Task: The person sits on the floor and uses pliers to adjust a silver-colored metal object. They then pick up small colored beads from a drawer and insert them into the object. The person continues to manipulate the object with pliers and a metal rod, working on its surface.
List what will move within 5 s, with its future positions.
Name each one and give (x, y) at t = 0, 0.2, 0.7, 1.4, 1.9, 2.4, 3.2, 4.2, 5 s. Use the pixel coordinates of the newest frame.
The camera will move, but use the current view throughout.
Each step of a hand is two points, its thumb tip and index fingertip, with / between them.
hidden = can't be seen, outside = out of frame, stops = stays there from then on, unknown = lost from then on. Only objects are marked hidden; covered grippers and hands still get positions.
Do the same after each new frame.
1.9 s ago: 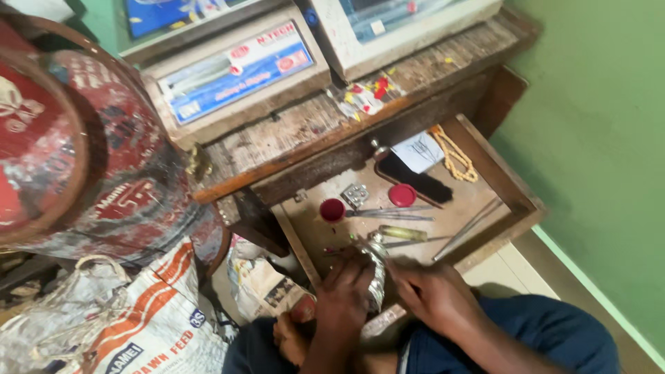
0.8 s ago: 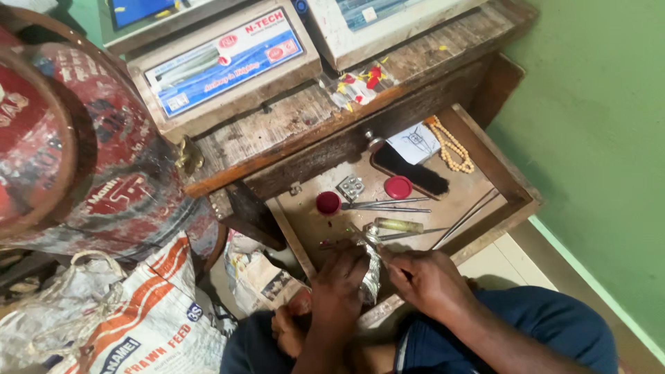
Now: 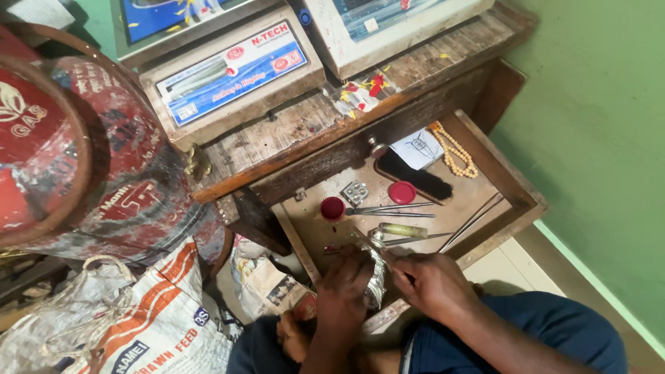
thin metal hand file: (374, 247) (376, 251) (382, 257) (372, 245) (372, 245) (381, 256) (392, 259) (383, 256) (378, 253)

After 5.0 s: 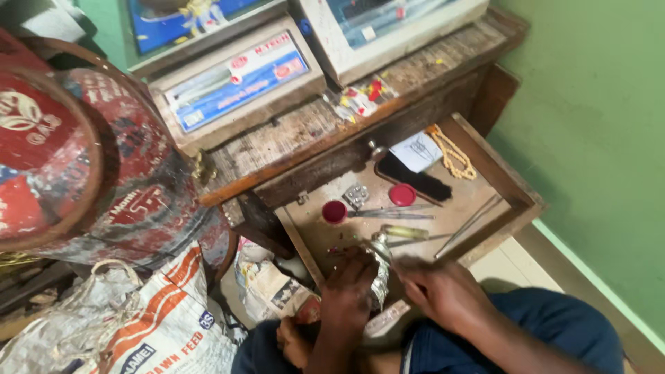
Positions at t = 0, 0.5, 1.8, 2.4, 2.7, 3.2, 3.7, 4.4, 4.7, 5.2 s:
right hand: (402, 281)/(391, 262) (401, 278)/(391, 265) (402, 277)/(400, 271) (401, 281)/(396, 271) (401, 279)/(389, 260) (403, 278)/(393, 261) (408, 283)/(397, 266) (404, 275)/(394, 260) (412, 272)/(399, 252) (410, 268)/(397, 251)

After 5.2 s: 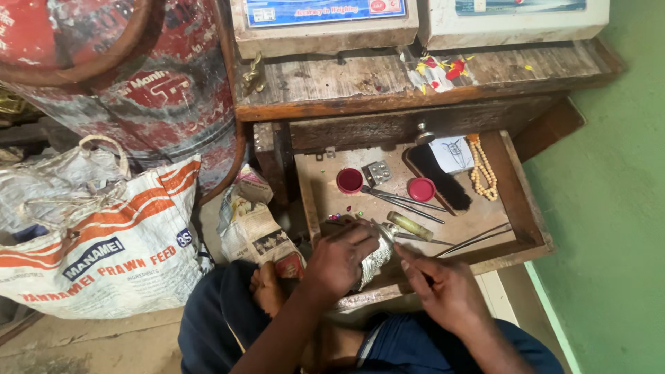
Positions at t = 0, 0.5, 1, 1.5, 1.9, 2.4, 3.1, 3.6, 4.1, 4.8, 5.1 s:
silver embossed metal ornament: (372, 258) (374, 260) (372, 259) (376, 260) (371, 263) (372, 260) (371, 261) (371, 256) (371, 239) (398, 235) (399, 250)
thin metal hand file: (386, 236) (386, 239) (383, 235) (406, 247) (384, 246) (390, 252) (384, 242) (429, 246) (417, 233) hidden hidden
left hand: (356, 257)/(379, 240) (362, 262)/(380, 248) (362, 265)/(376, 251) (360, 265)/(379, 252) (356, 266)/(378, 252) (355, 267)/(375, 254) (349, 267)/(374, 249) (346, 254)/(372, 241) (338, 225)/(363, 208) (393, 259)/(409, 225) (405, 278)/(380, 204)
right hand: (407, 265)/(400, 244) (403, 268)/(396, 248) (403, 276)/(399, 261) (416, 284)/(413, 264) (399, 278)/(395, 259) (402, 275)/(395, 254) (400, 275)/(395, 253) (441, 281)/(440, 259) (425, 261)/(423, 236) (418, 225)/(405, 209) (420, 230)/(399, 225)

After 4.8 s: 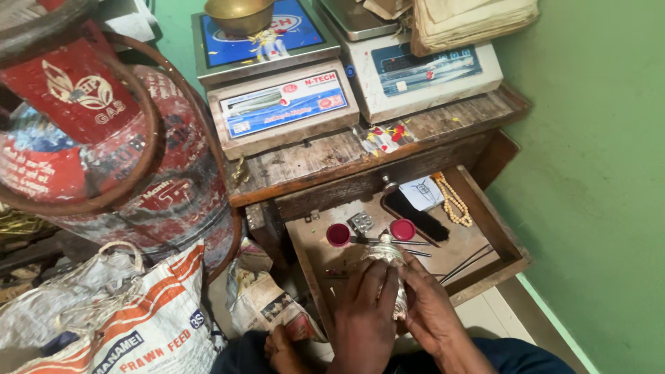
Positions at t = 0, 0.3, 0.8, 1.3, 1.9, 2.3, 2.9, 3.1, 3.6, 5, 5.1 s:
silver embossed metal ornament: (387, 275) (390, 289) (389, 296) (391, 297) (371, 288) (366, 285) (364, 286) (365, 287) (365, 287) (366, 294) (363, 292)
thin metal hand file: hidden hidden hidden hidden hidden (408, 272) (409, 271) (415, 295) (378, 289) (377, 295) (370, 292)
left hand: (386, 299)/(392, 264) (398, 314)/(361, 251) (385, 319)/(359, 251) (389, 349)/(361, 248) (355, 307)/(357, 277) (357, 304)/(359, 290) (365, 310)/(368, 287) (368, 310)/(369, 288) (368, 310)/(368, 294) (370, 316)/(370, 300) (369, 316)/(370, 299)
right hand: (403, 263)/(391, 250) (406, 267)/(388, 266) (411, 271)/(387, 274) (411, 281)/(391, 263) (379, 284)/(376, 259) (427, 302)/(432, 281) (418, 295)/(419, 277) (412, 308)/(409, 279) (399, 322)/(390, 305) (389, 313)/(386, 304) (388, 315)/(391, 313)

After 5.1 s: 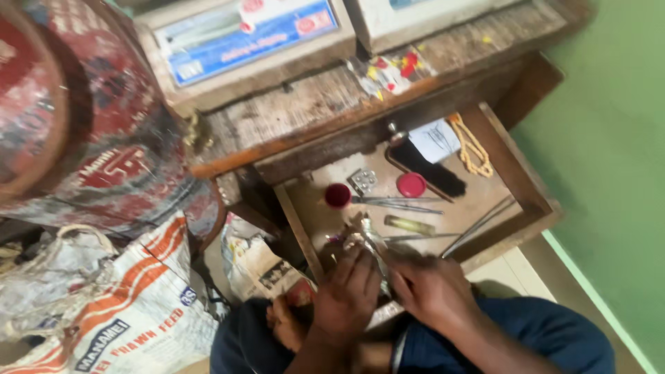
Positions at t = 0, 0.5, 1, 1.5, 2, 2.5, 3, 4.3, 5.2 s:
silver embossed metal ornament: (367, 255) (370, 254) (371, 255) (370, 255) (370, 254) (369, 253) (369, 253) (370, 255) (348, 271)
thin metal hand file: (375, 255) (379, 259) (380, 256) (378, 256) (379, 255) (380, 255) (373, 244) (426, 193) (408, 218)
left hand: (375, 280)/(374, 262) (372, 280)/(375, 261) (371, 280)/(374, 261) (374, 279)/(375, 261) (375, 280)/(376, 259) (374, 279)/(375, 257) (373, 278)/(376, 258) (374, 279)/(377, 259) (387, 224)/(393, 200)
right hand: (396, 278)/(399, 276) (394, 283)/(383, 262) (390, 278)/(382, 262) (391, 280)/(387, 267) (390, 280)/(386, 267) (392, 280)/(394, 276) (392, 279)/(386, 262) (441, 220)/(439, 202) (429, 194)/(425, 181)

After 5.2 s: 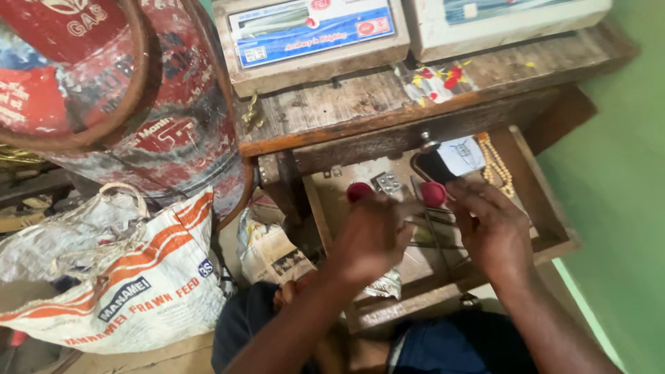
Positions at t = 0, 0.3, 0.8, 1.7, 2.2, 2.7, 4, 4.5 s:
white and orange prawn feed bag: (123, 270) (123, 270) (123, 270) (146, 293) outside outside outside hidden
left hand: (409, 229)/(417, 207) (444, 198)/(448, 173) (306, 265)/(305, 249) (119, 368)/(94, 344) outside outside outside unknown
right hand: (452, 207)/(450, 194) (454, 208)/(449, 189) (294, 282)/(297, 245) (225, 296)/(234, 221) outside (211, 357)/(196, 338) (274, 240)/(269, 251) (253, 254)/(245, 279)

